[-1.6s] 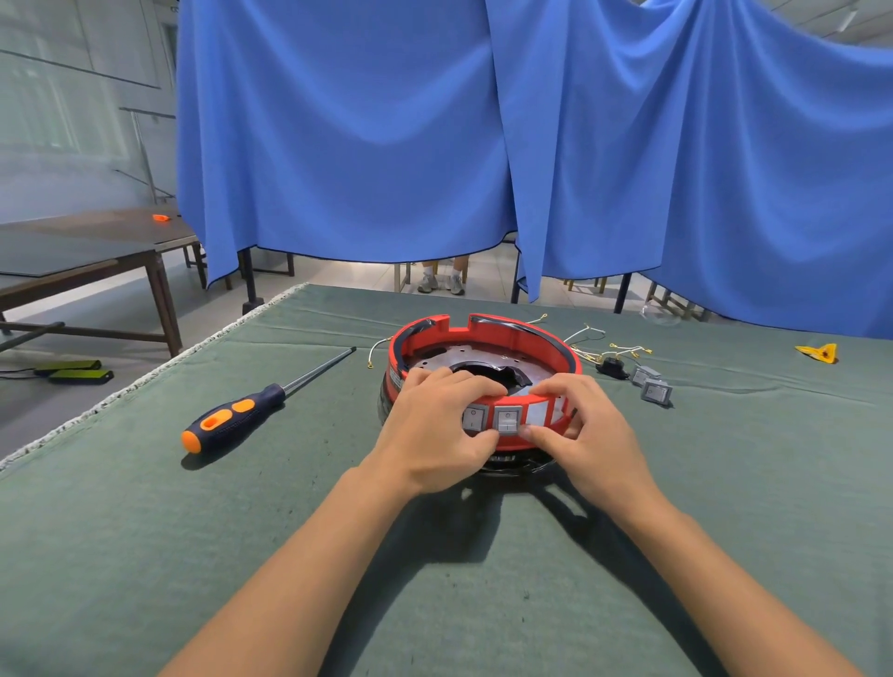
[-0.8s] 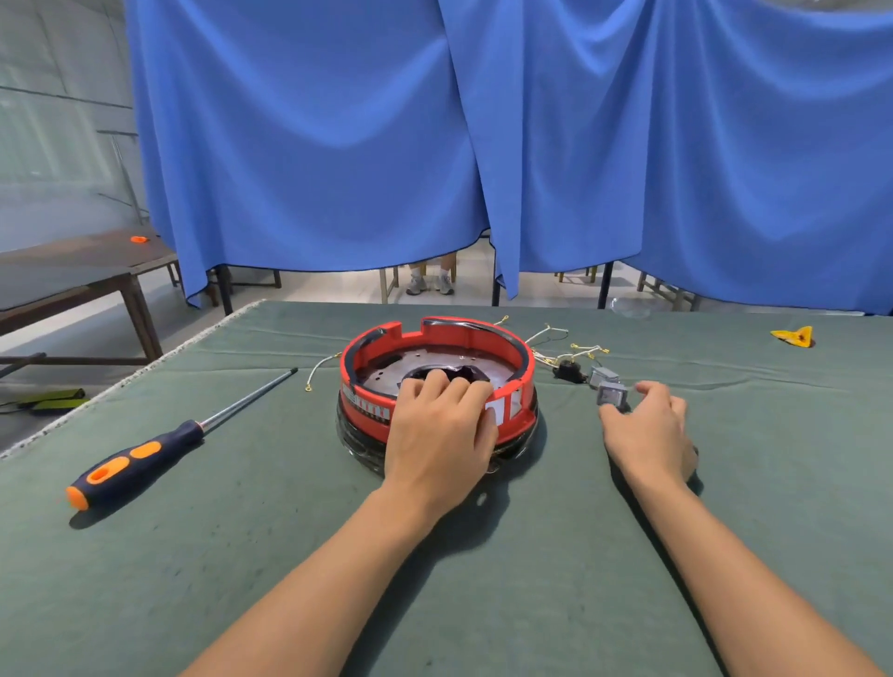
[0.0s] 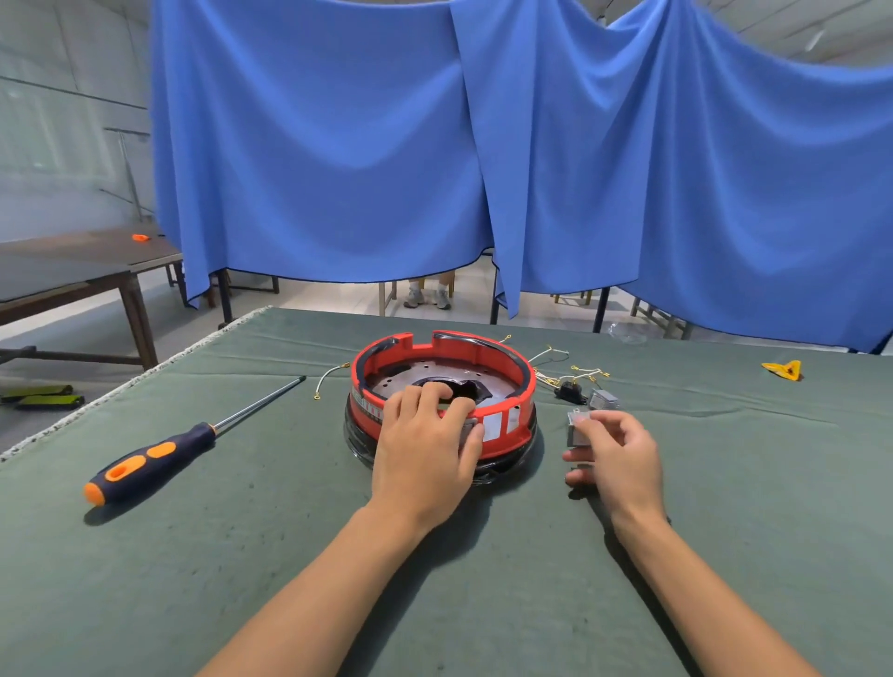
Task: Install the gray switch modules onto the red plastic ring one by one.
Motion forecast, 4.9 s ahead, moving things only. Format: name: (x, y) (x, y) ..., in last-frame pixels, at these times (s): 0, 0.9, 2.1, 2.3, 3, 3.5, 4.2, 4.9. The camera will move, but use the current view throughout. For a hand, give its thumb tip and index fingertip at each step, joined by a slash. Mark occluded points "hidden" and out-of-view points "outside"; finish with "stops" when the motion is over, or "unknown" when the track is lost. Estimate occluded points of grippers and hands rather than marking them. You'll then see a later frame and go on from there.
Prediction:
gray switch module: (578, 429) (498, 445) (489, 435) (479, 434) (472, 431) stops
left hand: (477, 424)/(464, 418) (479, 463)/(481, 416) (485, 423)/(477, 415) (476, 418)/(473, 411) (472, 433)/(468, 406) (473, 446)/(467, 406) stops
right hand: (573, 414)/(582, 419) (502, 440)/(512, 442) (491, 411)/(498, 426) (490, 415)/(501, 419) (487, 438)/(488, 392) (491, 444)/(488, 391) (478, 447)/(471, 408) (494, 429)/(493, 380)

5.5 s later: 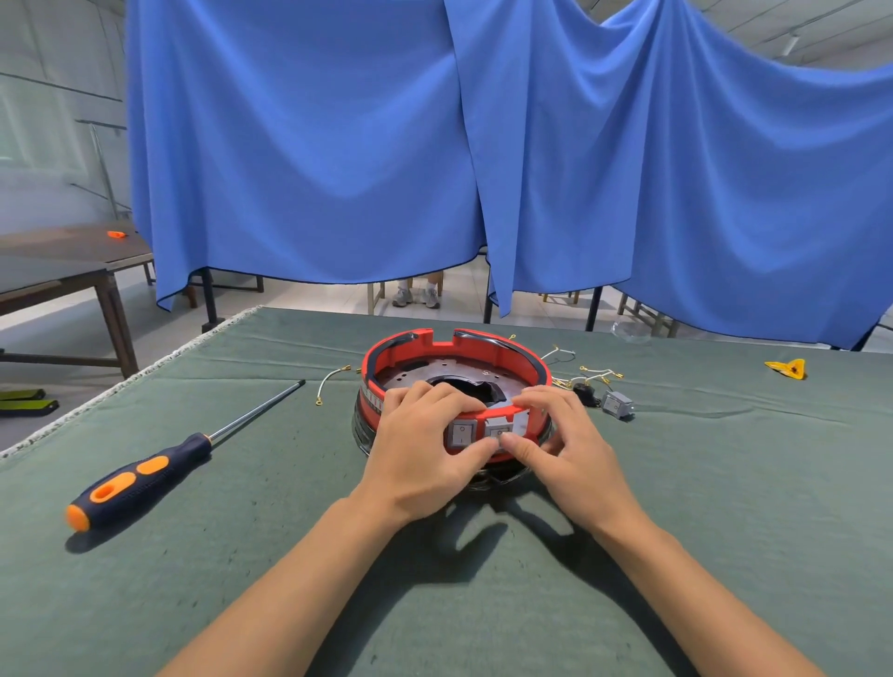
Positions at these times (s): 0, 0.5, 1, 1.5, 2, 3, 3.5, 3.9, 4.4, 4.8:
gray switch module: (497, 429) (496, 436) (495, 434) (495, 434) (496, 433) (477, 438) (464, 438) stops
gray switch module: (618, 405) (618, 405) (618, 405) (618, 405) (612, 401) (550, 429) (546, 422) (520, 437) (503, 433) (515, 444)
left hand: (499, 436)/(488, 408) (496, 412)/(488, 406) (485, 439)/(486, 405) (498, 427)/(495, 407) (491, 429)/(489, 415) (468, 445)/(476, 425) (460, 453)/(470, 413) stops
right hand: (502, 434)/(510, 403) (500, 413)/(496, 408) (508, 447)/(499, 404) (517, 438)/(510, 382) (603, 407)/(625, 389) (554, 439)/(541, 416) (527, 442)/(530, 419) (504, 442)/(513, 438) (492, 444)/(497, 419) (494, 432)/(508, 441)

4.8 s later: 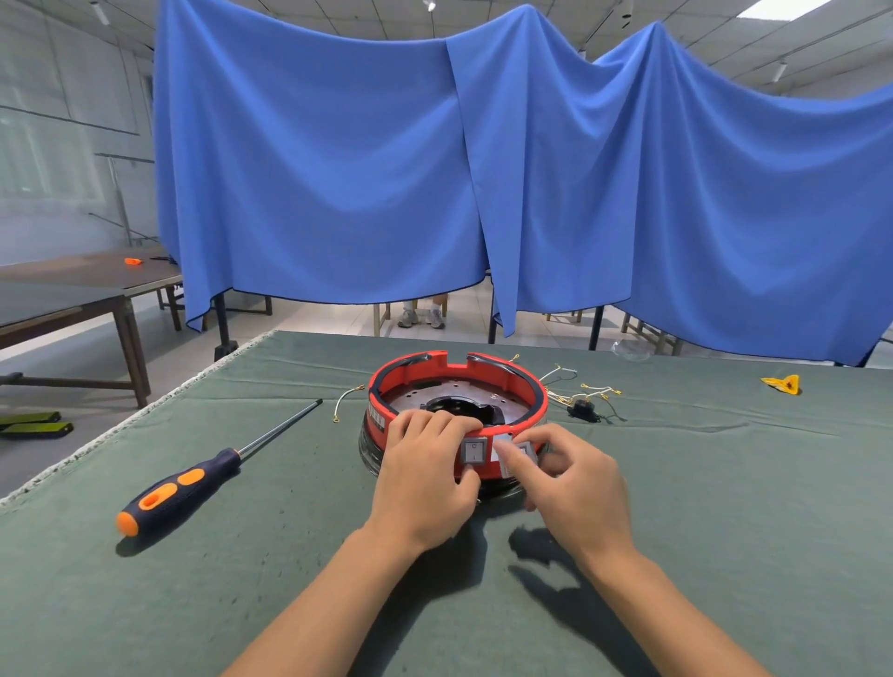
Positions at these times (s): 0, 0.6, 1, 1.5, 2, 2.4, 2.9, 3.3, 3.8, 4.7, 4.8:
red plastic ring on black base: (456, 422) (455, 421) (455, 421) (457, 422) (444, 425) (444, 428) (454, 429) (459, 430) (463, 430) (446, 462) (443, 464)
gray switch module: (473, 449) (474, 450) (473, 450) (472, 453) (452, 457) (454, 460) (456, 460) (458, 460) (462, 460) hidden hidden
gray switch module: (519, 454) (519, 456) (510, 452) (507, 453) (489, 454) (488, 460) (488, 462) (489, 461) (490, 460) (351, 459) (348, 459)
left hand: (471, 464)/(479, 425) (471, 467)/(477, 426) (474, 465)/(479, 424) (479, 463)/(481, 436) (489, 442)/(466, 440) (484, 443)/(468, 443) (482, 440)/(466, 447) (474, 471)/(478, 442) (475, 470)/(483, 438) (465, 404)/(442, 468) (477, 405)/(437, 474)
right hand: (500, 443)/(514, 453) (499, 444)/(506, 444) (488, 467)/(520, 456) (484, 457)/(521, 469) (494, 455)/(510, 444) (493, 457)/(485, 429) (496, 450)/(494, 434) (504, 474)/(494, 435) (493, 470)/(496, 435) (532, 468)/(525, 465) (528, 469)/(526, 470)

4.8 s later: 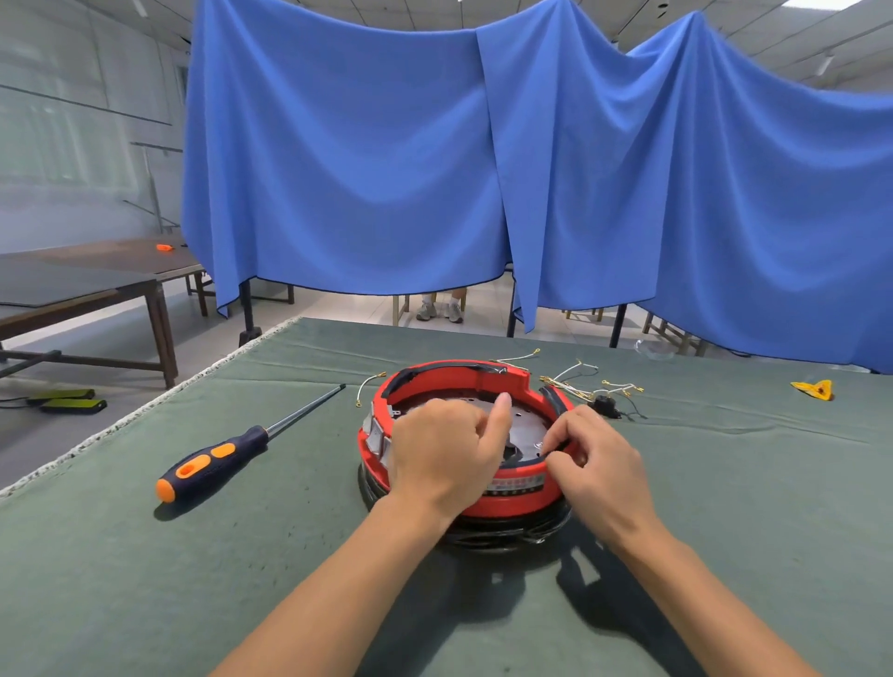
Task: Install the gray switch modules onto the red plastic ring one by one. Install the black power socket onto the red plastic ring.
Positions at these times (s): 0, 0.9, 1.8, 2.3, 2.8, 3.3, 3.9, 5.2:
red plastic ring on black base: (466, 449) (491, 455) (452, 423) (450, 421) (449, 426) (461, 436) stops
gray switch module: hidden hidden (397, 369) (395, 370) (418, 364) (440, 369) stops
gray switch module: (375, 438) hidden (410, 364) (410, 365) (435, 363) (422, 371) stops
black power socket: (604, 406) (604, 406) (606, 403) (576, 437) (574, 444) (507, 413) (513, 402) (493, 441)
white wire with metal terminals: (597, 391) (597, 391) (597, 391) (589, 392) (557, 388) stops
left hand: (502, 393)/(461, 458) (472, 406)/(442, 442) (520, 419)/(492, 445) (518, 431)/(488, 453) (490, 417)/(476, 454) (458, 405)/(430, 447) (458, 407)/(447, 446) (460, 405)/(448, 446)
right hand: (550, 459)/(547, 460) (590, 420)/(581, 419) (588, 402)/(610, 397) (578, 421)/(597, 415) (572, 415)/(556, 427) (490, 403)/(497, 407) (520, 400)/(496, 402) (496, 435)/(477, 417)

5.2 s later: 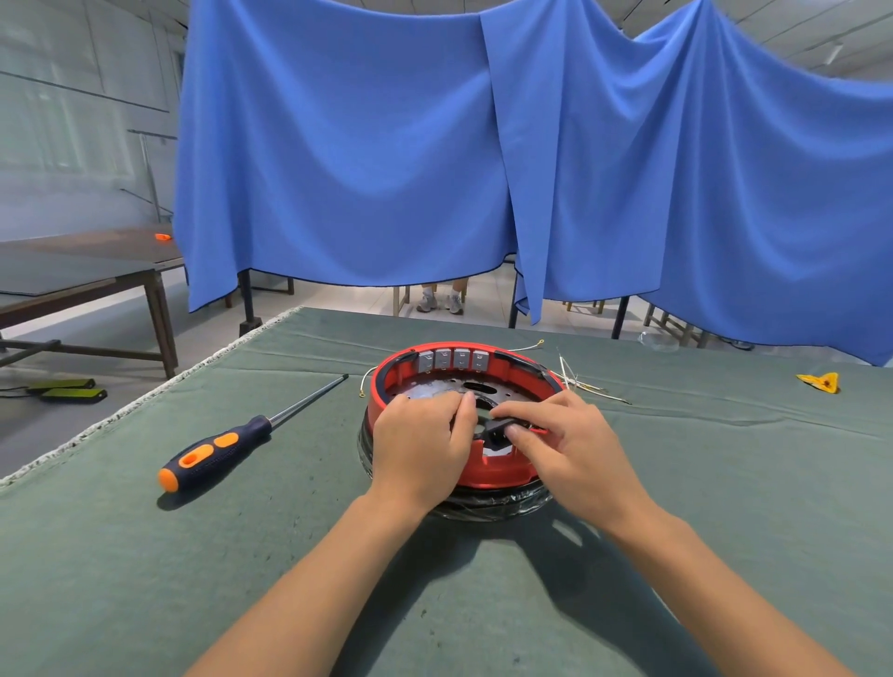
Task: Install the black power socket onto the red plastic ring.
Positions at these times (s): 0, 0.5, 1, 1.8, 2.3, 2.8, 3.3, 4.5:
red plastic ring on black base: (466, 427) (466, 427) (468, 427) (466, 426) (468, 424) (470, 419) (468, 423) (447, 429)
gray switch module: (442, 359) (441, 360) (444, 360) (443, 359) (444, 359) (450, 362) (452, 360) (527, 387)
gray switch module: (424, 362) (424, 363) (426, 363) (425, 361) (426, 361) (434, 364) (434, 361) (502, 372)
black power socket: (501, 431) (494, 432) (496, 430) (501, 440) (500, 440) (490, 435) (492, 440) (362, 398)
white wire with metal terminals: (565, 374) (565, 374) (565, 374) (565, 374) (565, 374) (565, 374) (565, 374) (568, 401)
left hand: (467, 395)/(455, 436) (462, 389)/(450, 438) (506, 422)/(501, 409) (513, 459)/(503, 416) (513, 493)/(495, 425) (490, 480)/(478, 417) (497, 447)/(484, 426) (532, 411)/(482, 439)
right hand: (504, 426)/(484, 408) (510, 427)/(492, 405) (514, 456)/(493, 402) (530, 435)/(506, 435) (506, 416)/(501, 434) (501, 434)/(498, 427) (524, 423)/(515, 407) (568, 429)/(564, 451)

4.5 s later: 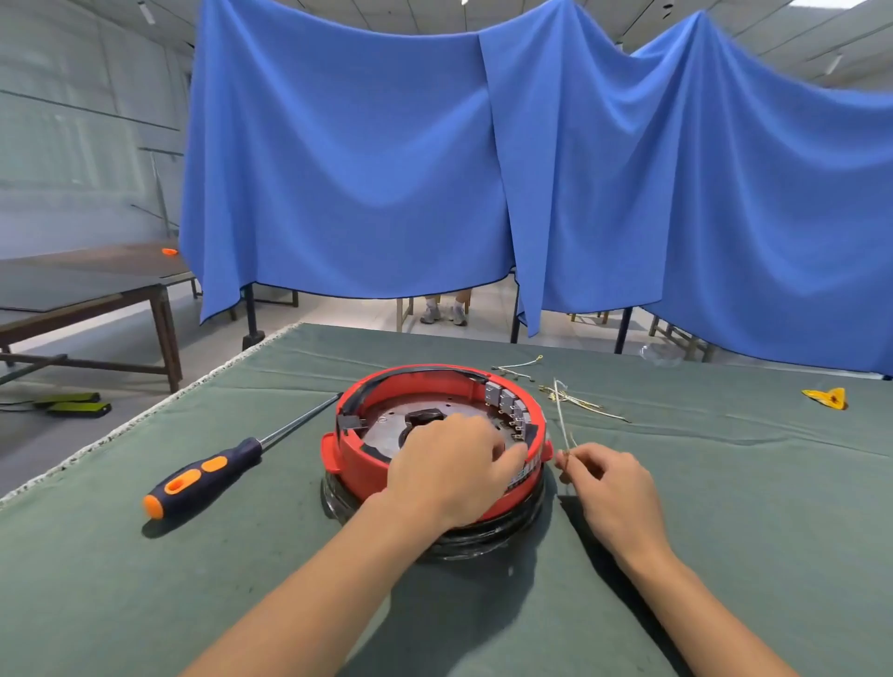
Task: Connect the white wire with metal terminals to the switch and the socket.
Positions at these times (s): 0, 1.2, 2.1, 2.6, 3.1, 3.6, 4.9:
red plastic ring on black base: (437, 454) (443, 464) (443, 464) (443, 464) (443, 464) (442, 464) (441, 511)
gray switch module: (493, 395) hidden hidden hidden hidden hidden (500, 423)
white wire with metal terminals: (562, 423) (516, 430) (512, 427) (485, 461) (500, 437) (469, 419) (497, 484)
left hand: (523, 435)/(471, 465) (479, 383)/(491, 400) (511, 373)/(531, 349) (475, 386)/(479, 405) (464, 386)/(456, 428) (451, 360)/(456, 392) (472, 437)/(479, 441)
right hand: (563, 451)/(559, 474) (550, 409)/(537, 406) (513, 393)/(496, 418) (497, 389)/(490, 398) (506, 372)/(490, 402) (510, 436)/(520, 398) (510, 460)/(507, 409)

